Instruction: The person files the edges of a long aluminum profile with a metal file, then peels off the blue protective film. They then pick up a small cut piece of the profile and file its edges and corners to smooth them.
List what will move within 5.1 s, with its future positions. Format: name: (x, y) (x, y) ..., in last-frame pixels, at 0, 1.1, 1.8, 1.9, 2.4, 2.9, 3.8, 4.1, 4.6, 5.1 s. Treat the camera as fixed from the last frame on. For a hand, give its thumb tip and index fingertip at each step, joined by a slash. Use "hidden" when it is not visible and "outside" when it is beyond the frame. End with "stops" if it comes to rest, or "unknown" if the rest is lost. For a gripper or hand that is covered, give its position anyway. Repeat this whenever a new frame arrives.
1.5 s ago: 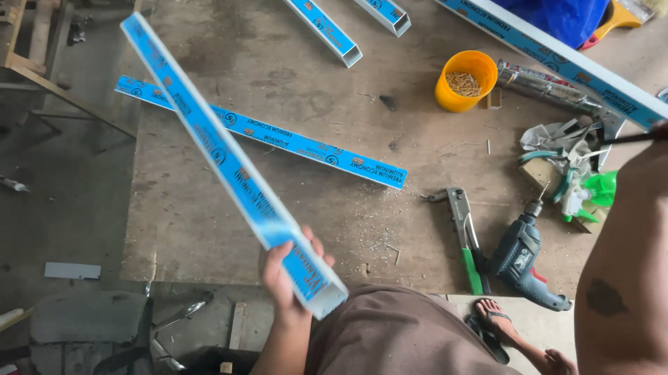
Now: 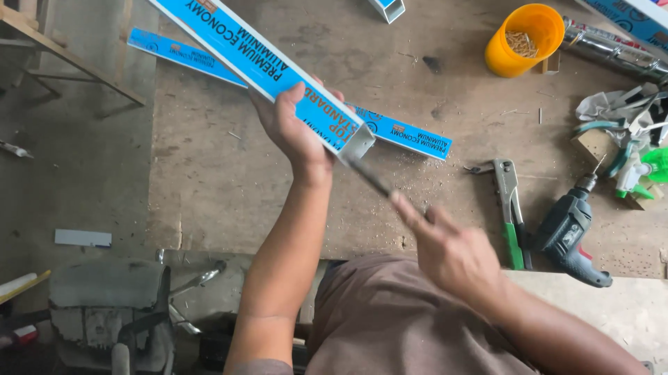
long aluminum profile with blue film: (232, 40) (267, 54) (270, 62) (240, 62) (245, 71) (272, 79) (403, 197) (342, 172) (366, 103) (309, 96)
flat metal file: (388, 194) (406, 233) (403, 229) (412, 216) (408, 232) (401, 253) (444, 164) (458, 123) outside (396, 35)
left hand: (305, 84)/(273, 70) (335, 114)/(309, 90) (336, 126)/(319, 107) (324, 125)/(311, 105) (322, 131)/(303, 105) (323, 158)/(329, 149) (305, 354)/(332, 294) (134, 268)/(203, 254) (372, 194)/(380, 153) (367, 197)/(372, 172)
right hand: (424, 229)/(395, 193) (424, 251)/(397, 212) (418, 253)/(392, 203) (428, 252)/(401, 205) (421, 253)/(398, 208) (410, 279)/(388, 238) (477, 129)/(471, 122) (493, 116)/(500, 104) (311, 49)/(335, 34) (372, 45)/(401, 64)

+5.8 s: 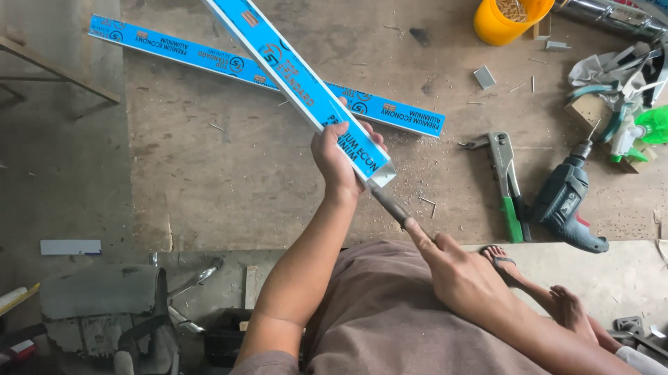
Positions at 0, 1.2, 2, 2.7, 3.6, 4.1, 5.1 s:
long aluminum profile with blue film: (277, 60) (226, 81) (244, 72) (174, 89) (197, 115) (164, 109) (155, 93)
long aluminum profile with blue film: (261, 75) (261, 75) (261, 75) (261, 75) (261, 75) (261, 75) (292, 119)
flat metal file: (399, 215) (399, 228) (401, 209) (432, 251) (387, 223) (407, 224) (447, 149)
left hand: (347, 128)/(347, 102) (312, 121)/(307, 86) (317, 130)/(319, 84) (265, 135)/(270, 99) (289, 155)/(295, 111) (259, 160)/(261, 127) (249, 187)/(263, 168)
right hand: (437, 257)/(413, 215) (403, 230)/(377, 200) (410, 230)/(385, 193) (450, 284)/(419, 244) (400, 250)/(372, 212) (420, 242)/(410, 232) (429, 192)/(432, 178)

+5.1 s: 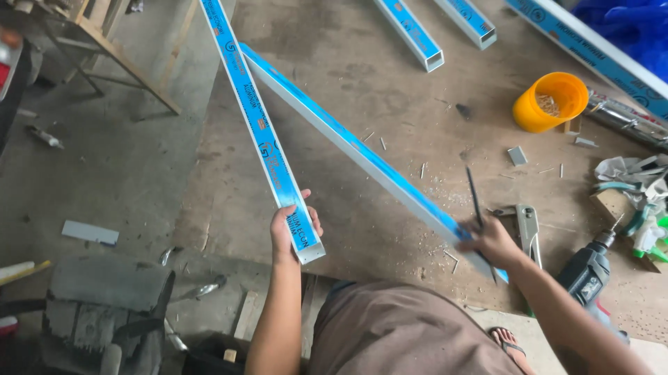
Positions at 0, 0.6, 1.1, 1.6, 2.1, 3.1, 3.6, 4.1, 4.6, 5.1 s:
long aluminum profile with blue film: (255, 112) (328, 57) (316, 91) stops
long aluminum profile with blue film: (360, 154) (465, 162) (381, 142) (361, 138) (369, 133) (334, 76) (312, 85) (356, 92) (322, 96) (319, 98)
flat metal file: (478, 210) (554, 280) (461, 208) (423, 202) (506, 254) (464, 230) (454, 263) (447, 268) (446, 249) (445, 250)
left hand: (294, 206)/(308, 192) (353, 124)/(362, 126) (355, 188)/(355, 201) (386, 225)/(404, 184) (395, 217)/(409, 188) (399, 148)/(392, 100) (374, 154)/(367, 94) (401, 162)/(403, 92) (380, 158)/(376, 91) (376, 161)/(371, 95)
right hand: (455, 247)/(460, 235) (501, 314)/(527, 300) (427, 260)/(454, 238) (409, 223)/(425, 224) (503, 265)/(496, 286) (483, 280)/(463, 234) (474, 295)/(454, 257) (455, 279)/(437, 237) (454, 269)/(442, 234) (457, 263)/(434, 231)

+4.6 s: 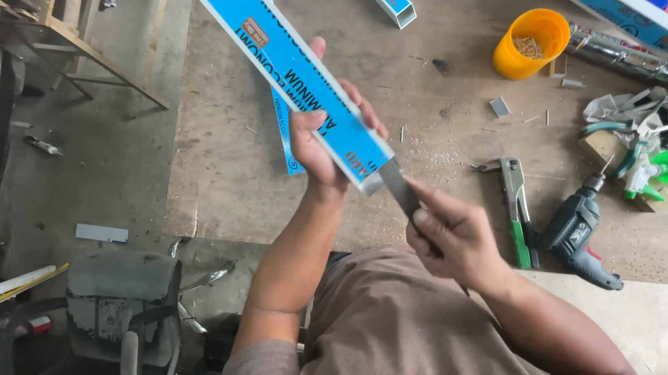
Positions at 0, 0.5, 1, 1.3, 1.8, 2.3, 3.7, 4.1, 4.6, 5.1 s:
long aluminum profile with blue film: (280, 65) (276, 67) (259, 69) (231, 67) (217, 65) (200, 96) (280, 198) (283, 191) (278, 201) (276, 198)
flat metal file: (410, 205) (407, 205) (395, 213) (386, 225) (373, 227) (465, 148) (443, 149) stops
left hand: (321, 115)/(316, 46) (318, 119)/(312, 52) (296, 120)/(297, 55) (278, 117)/(273, 51) (273, 119)/(266, 50) (264, 147)/(256, 96) (353, 241)/(367, 225) (389, 205)/(397, 176) (389, 219)/(396, 186) (392, 220)/(395, 185)
right hand: (417, 224)/(405, 190) (417, 216)/(395, 188) (410, 232)/(389, 197) (401, 245)/(379, 211) (387, 241)/(365, 205) (468, 167)/(466, 137) (420, 217)/(416, 193) (429, 194)/(429, 166) (444, 214)/(446, 211) (397, 218)/(407, 223)

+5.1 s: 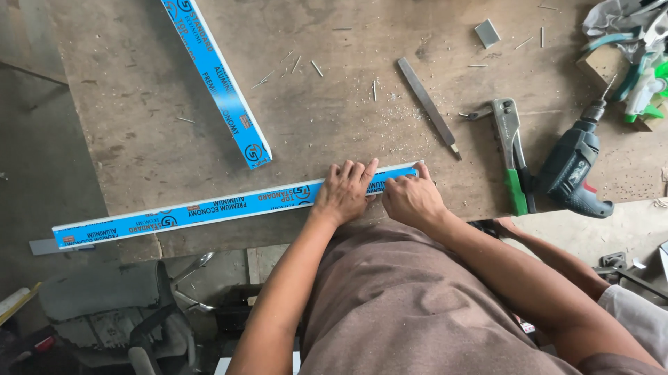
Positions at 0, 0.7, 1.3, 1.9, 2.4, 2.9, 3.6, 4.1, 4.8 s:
long aluminum profile with blue film: (242, 204) (236, 204) (234, 204) (232, 205) (234, 205) (232, 205) (230, 208) (229, 204) (227, 209)
left hand: (380, 196)/(377, 157) (379, 195)/(376, 159) (362, 187)/(376, 157) (360, 188)/(375, 158) (375, 195)/(376, 160) (373, 195)/(375, 161) (374, 193)/(376, 161) (373, 194)/(375, 161) (372, 199)/(372, 159)
right hand: (385, 194)/(396, 196) (381, 192)/(390, 199) (379, 194)/(389, 197) (376, 192)/(384, 199) (419, 170)/(426, 175) (419, 172)/(418, 170) (413, 178)/(417, 166) (406, 176)/(415, 182) (393, 195)/(380, 170)

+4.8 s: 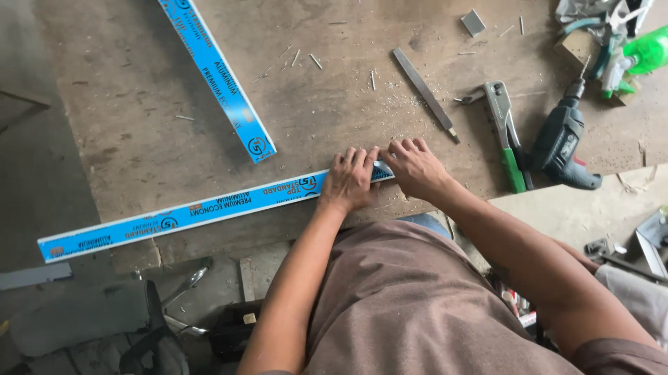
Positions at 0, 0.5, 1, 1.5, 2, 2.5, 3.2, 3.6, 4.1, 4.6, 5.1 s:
long aluminum profile with blue film: (232, 205) (229, 202) (198, 211) (194, 218) (189, 220) (190, 238) (187, 244) stops
left hand: (378, 186)/(376, 146) (276, 239)/(270, 217) (272, 217)/(277, 188) (282, 231)/(292, 205) (270, 242)/(281, 213) (253, 257)/(266, 223) (253, 262)/(268, 227) (254, 262)/(267, 226) (253, 265)/(268, 228) (258, 265)/(273, 229) (261, 263)/(275, 228)
right hand: (398, 181)/(385, 156) (382, 181)/(364, 203) (407, 222)/(381, 210) (412, 274)/(409, 269) (388, 284)/(379, 291) (390, 307)/(382, 323) (370, 322)/(385, 316) (388, 315)/(383, 328) (386, 335)/(391, 315) (376, 345)/(378, 336) (380, 335)/(385, 320)

